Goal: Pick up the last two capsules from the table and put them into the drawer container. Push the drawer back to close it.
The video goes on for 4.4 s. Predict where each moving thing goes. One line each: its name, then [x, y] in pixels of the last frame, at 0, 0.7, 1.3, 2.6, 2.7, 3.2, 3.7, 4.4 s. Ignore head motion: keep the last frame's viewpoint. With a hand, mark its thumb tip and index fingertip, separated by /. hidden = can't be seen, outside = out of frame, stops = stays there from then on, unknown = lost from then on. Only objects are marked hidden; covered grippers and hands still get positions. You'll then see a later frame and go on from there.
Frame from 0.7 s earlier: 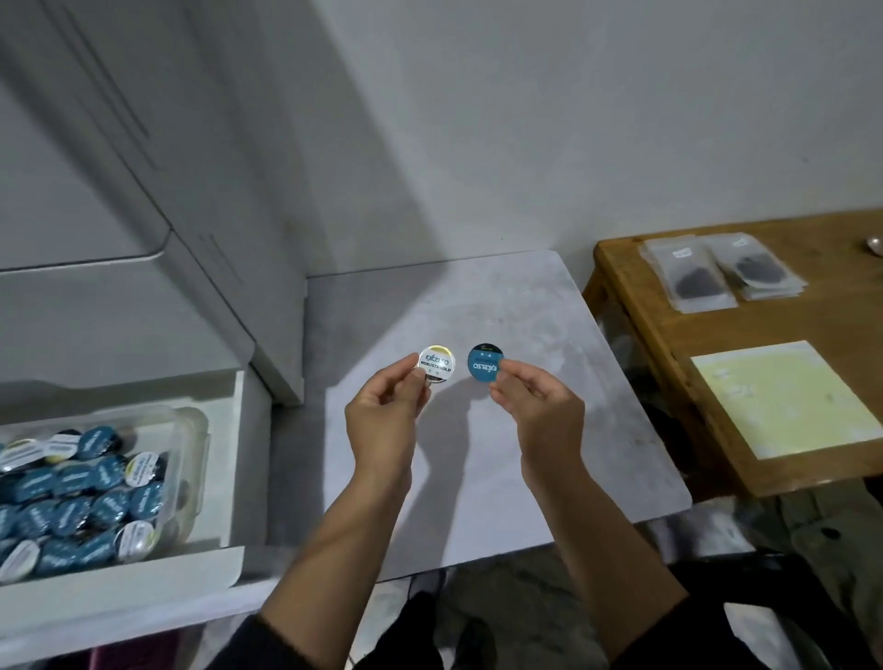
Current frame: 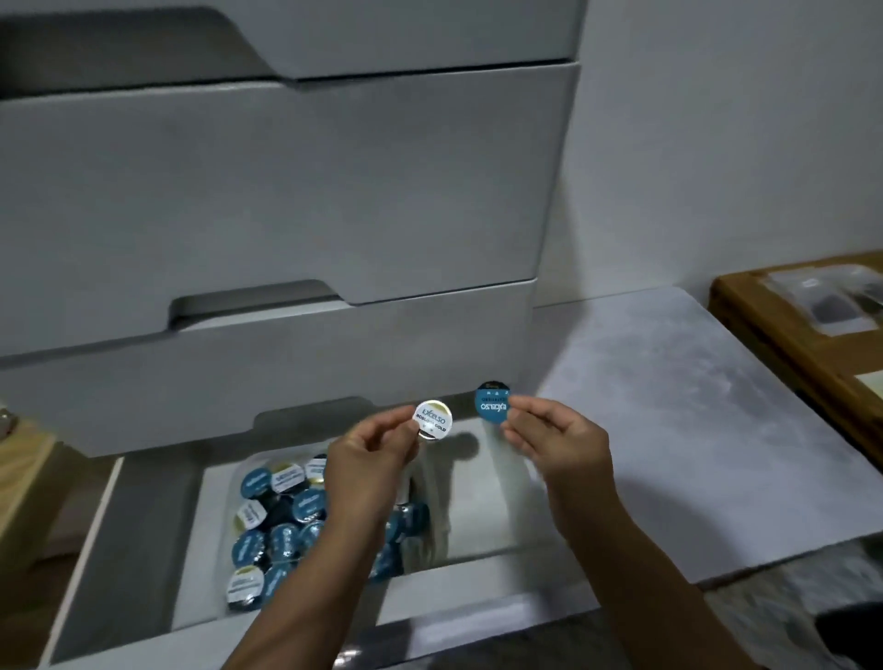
white-lidded capsule: [433, 420] [366, 453] [365, 454] [373, 453] [373, 453] [373, 453] [373, 453] hidden
blue-lidded capsule: [493, 402] [392, 457] [397, 455] [401, 456] [401, 456] [401, 456] [401, 456] hidden
white drawer: [386, 597] [386, 597] [386, 597] [386, 597] [386, 597] [386, 597] [365, 541] [352, 436]
left hand: [415, 421]/[415, 406] [345, 452]/[348, 446] [343, 451]/[347, 447] [229, 467]/[226, 446] [184, 519]/[166, 482] outside [257, 664]/outside [273, 504]/[152, 525]
right hand: [511, 415]/[508, 402] [403, 464]/[391, 453] [405, 457]/[400, 445] [361, 481]/[393, 458] [350, 501]/[395, 464] outside/[472, 656] [389, 628]/[510, 588] [379, 478]/[476, 446]

